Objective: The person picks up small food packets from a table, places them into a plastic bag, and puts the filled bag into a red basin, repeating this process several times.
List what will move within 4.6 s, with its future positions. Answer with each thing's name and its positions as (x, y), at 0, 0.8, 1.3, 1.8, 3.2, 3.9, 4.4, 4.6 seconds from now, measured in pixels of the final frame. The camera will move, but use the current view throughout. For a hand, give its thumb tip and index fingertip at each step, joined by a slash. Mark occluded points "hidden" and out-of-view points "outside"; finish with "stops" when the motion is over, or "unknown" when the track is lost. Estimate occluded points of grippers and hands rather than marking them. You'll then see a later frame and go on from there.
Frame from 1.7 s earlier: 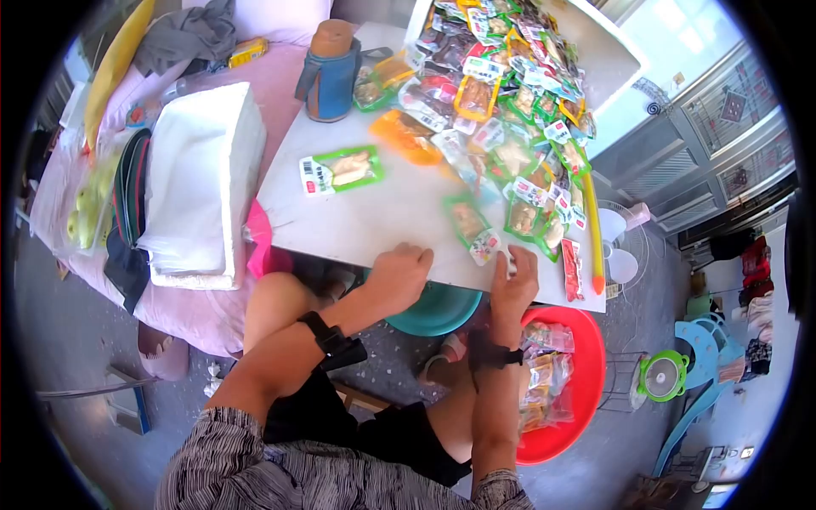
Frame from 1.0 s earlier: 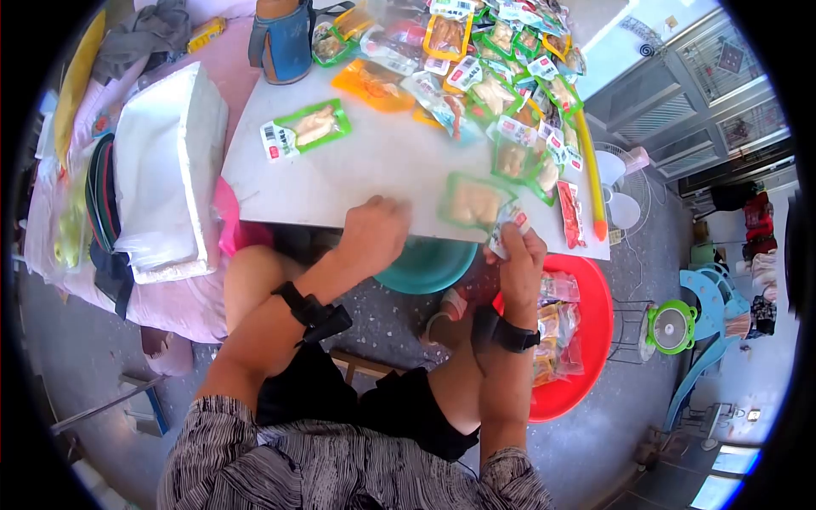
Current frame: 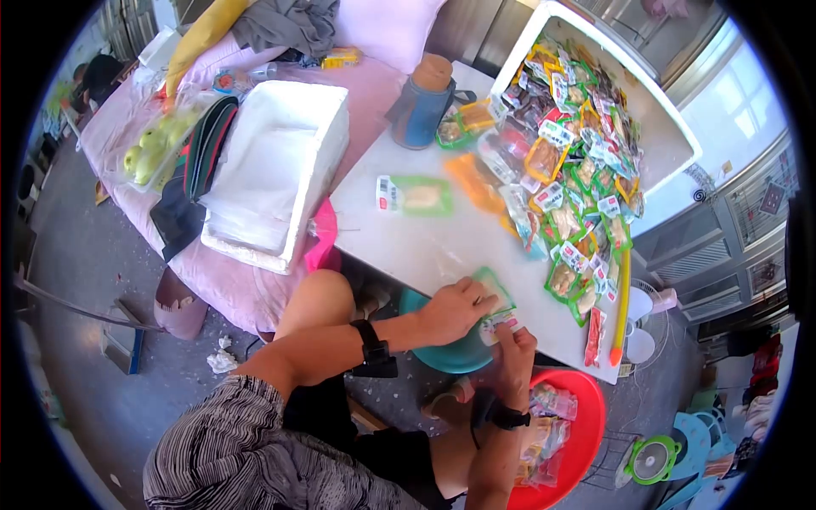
green snack packet: (495, 306) (485, 288) (492, 266) (492, 266) (489, 247) stops
green snack packet: (453, 129) (453, 129) (453, 129) (453, 129) (453, 129) (454, 130) (530, 223) (563, 286)
clear plastic bag: (469, 280) (481, 286) (490, 271) (487, 269) (483, 265) (484, 259) stops
left hand: (475, 316)/(494, 299) (456, 312)/(477, 281) (455, 307)/(472, 281) (455, 307)/(468, 282) (452, 309)/(465, 286) (466, 305)/(471, 289) (456, 302)/(466, 285) (458, 303)/(470, 287)
right hand: (501, 323)/(493, 327) (496, 312)/(487, 311) (496, 312)/(496, 299) (473, 322)/(478, 302) (494, 300)/(497, 291) (432, 165)/(440, 153) (564, 226)/(552, 236) (553, 293)/(548, 302)

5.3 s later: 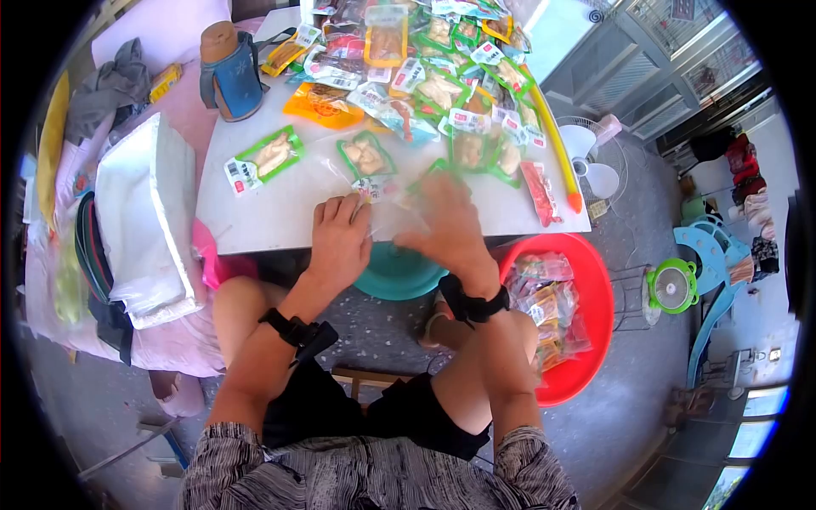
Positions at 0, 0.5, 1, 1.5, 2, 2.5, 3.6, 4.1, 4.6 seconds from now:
green snack packet: (431, 182) (483, 220) (429, 219) (360, 190) (344, 184) (331, 184) (316, 174) stops
green snack packet: (469, 143) (469, 143) (469, 143) (469, 143) (469, 143) (469, 143) (439, 214) (434, 217) (383, 241)
clear plastic bag: (366, 176) (362, 176) (361, 174) (349, 180) (339, 182) (336, 182) (342, 183) (331, 177) (333, 181)
left hand: (364, 234)/(369, 209) (369, 221)/(364, 213) (381, 217)/(387, 201) (371, 230)/(374, 205) (368, 242)/(370, 206) (360, 244)/(365, 206) (348, 230)/(346, 198) (351, 219)/(352, 196) (341, 214)/(344, 198)
right hand: (413, 223)/(422, 195) (502, 208)/(493, 208) (439, 216)/(426, 212) (390, 207)/(378, 204) (372, 205)/(364, 211) (360, 218)/(358, 226) (447, 209)/(461, 169) (448, 232)/(443, 214) (399, 236)/(389, 244)

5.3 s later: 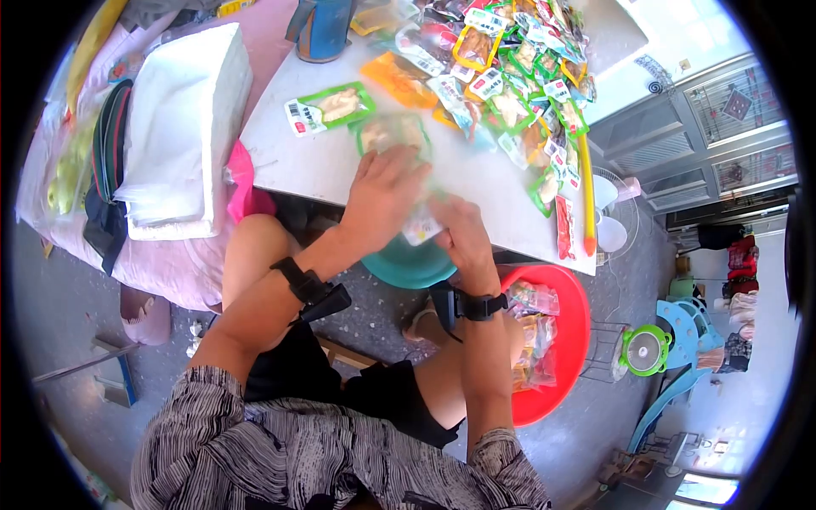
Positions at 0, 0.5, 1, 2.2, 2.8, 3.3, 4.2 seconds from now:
green snack packet: (374, 136) (374, 136) (374, 136) (374, 136) (382, 157) hidden hidden
green snack packet: (421, 217) (405, 153) (412, 147) (429, 154) (449, 174) hidden hidden
clear plastic bag: (394, 145) (396, 149) (407, 151) (423, 162) (444, 186) (563, 366) (538, 325)
left hand: (408, 192)/(425, 166) (414, 204)/(433, 179) (422, 197)/(435, 175) (418, 223)/(443, 194) (438, 228)/(460, 209) (442, 240)/(458, 202) (434, 237)/(452, 202)
right hand: (431, 202)/(429, 210) (434, 197)/(430, 186) (429, 192)/(423, 188) (472, 178)/(468, 190) (467, 200)/(443, 209) (569, 369)/(557, 367) (568, 343)/(560, 333)

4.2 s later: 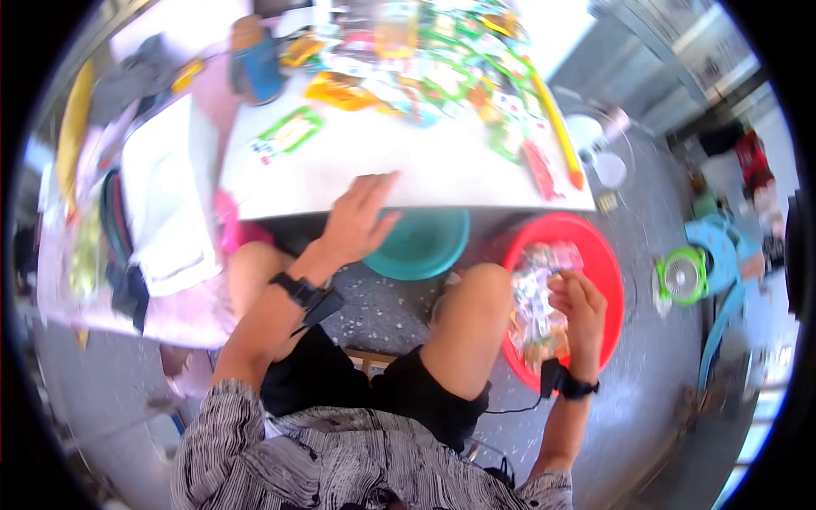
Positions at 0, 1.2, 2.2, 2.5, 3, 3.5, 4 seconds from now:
green snack packet: (506, 138) (506, 138) (506, 138) (506, 138) (506, 138) (497, 136) (453, 161)
clear plastic bag: hidden (306, 182) (389, 175) (399, 171) (401, 174) (392, 163) (382, 163)
left hand: (394, 213)/(394, 174) (279, 162)/(275, 165) (370, 171)/(368, 174) (384, 193)/(387, 182) (376, 199)/(388, 181) (371, 181)/(374, 173) (372, 188)/(371, 179)
right hand: (573, 280)/(563, 273) (381, 182)/(368, 188) (404, 185)/(416, 193) (413, 164)/(418, 157) (425, 168)/(429, 161) (458, 157)/(481, 140) (451, 158)/(484, 129)

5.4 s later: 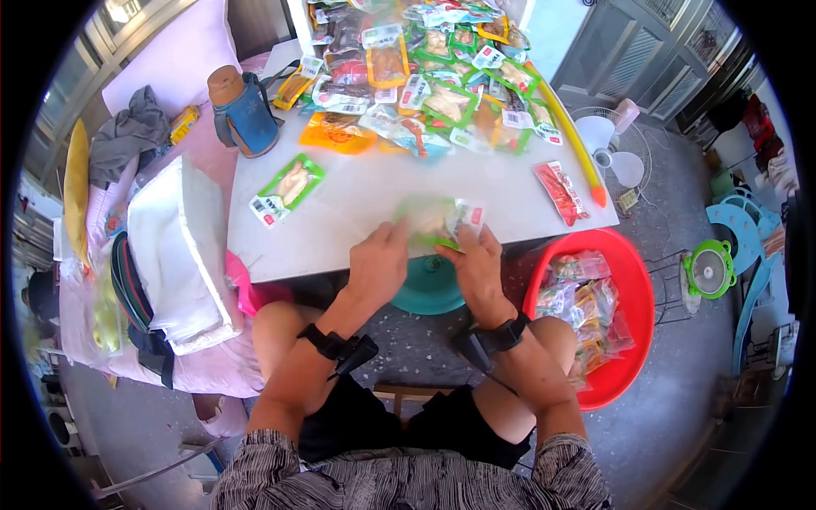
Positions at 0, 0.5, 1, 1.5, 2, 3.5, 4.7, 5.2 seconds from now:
green snack packet: (440, 222) (403, 206) (393, 189) (386, 190) (379, 183) stops
green packet with white label: (286, 190) (286, 190) (286, 190) (286, 190) (286, 190) (491, 217) (439, 263) (394, 229)
clear plastic bag: (393, 217) (394, 212) (391, 202) (389, 202) (380, 199) (384, 197) (383, 200) (372, 205)
left hand: (401, 243)/(407, 218) (412, 256)/(423, 230) (401, 251)/(411, 225) (392, 259)/(403, 230) (380, 257)/(387, 228) (384, 253)/(392, 229) (400, 247)/(403, 230) (397, 257)/(398, 229)
right hand: (461, 224)/(453, 217) (434, 226)/(427, 235) (420, 251)/(414, 223) (416, 255)/(417, 246) (418, 255)/(417, 246) (492, 193)/(510, 176) (442, 264)/(440, 262) (427, 239)/(426, 232)

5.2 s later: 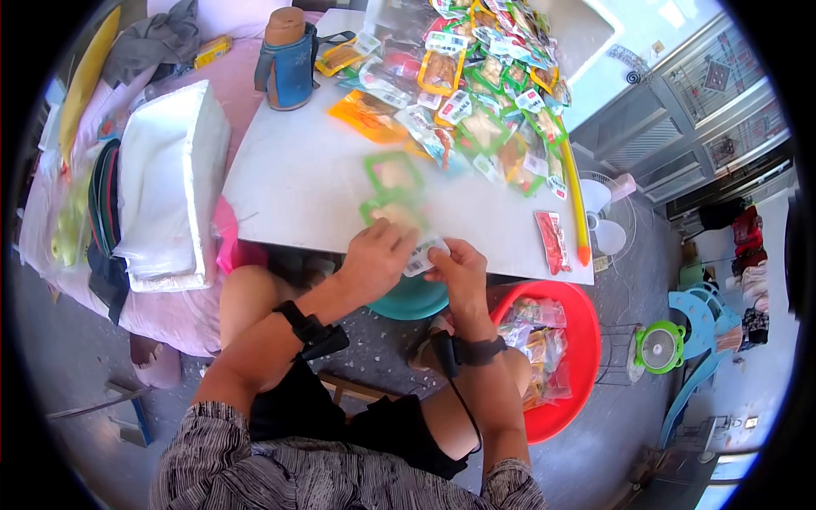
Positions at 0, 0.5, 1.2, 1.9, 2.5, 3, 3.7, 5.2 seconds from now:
green packet with white label: (402, 229) (376, 198) (364, 189) stops
green snack packet: (482, 131) (482, 131) (482, 131) (482, 131) (477, 118) (470, 222) (495, 223) (397, 190)
left hand: (400, 257)/(412, 232) (397, 253)/(410, 227) (397, 248)/(401, 221) (385, 239)/(393, 222) (385, 246)/(392, 233) (390, 245)/(396, 234) (397, 248)/(402, 235) (404, 255)/(414, 227)
right hand: (433, 249)/(431, 242) (417, 240)/(410, 239) (426, 244)/(418, 252) (486, 167)/(497, 162) (470, 134)/(482, 112) (480, 241)/(489, 218) (504, 240)/(508, 232) (415, 229)/(404, 234)

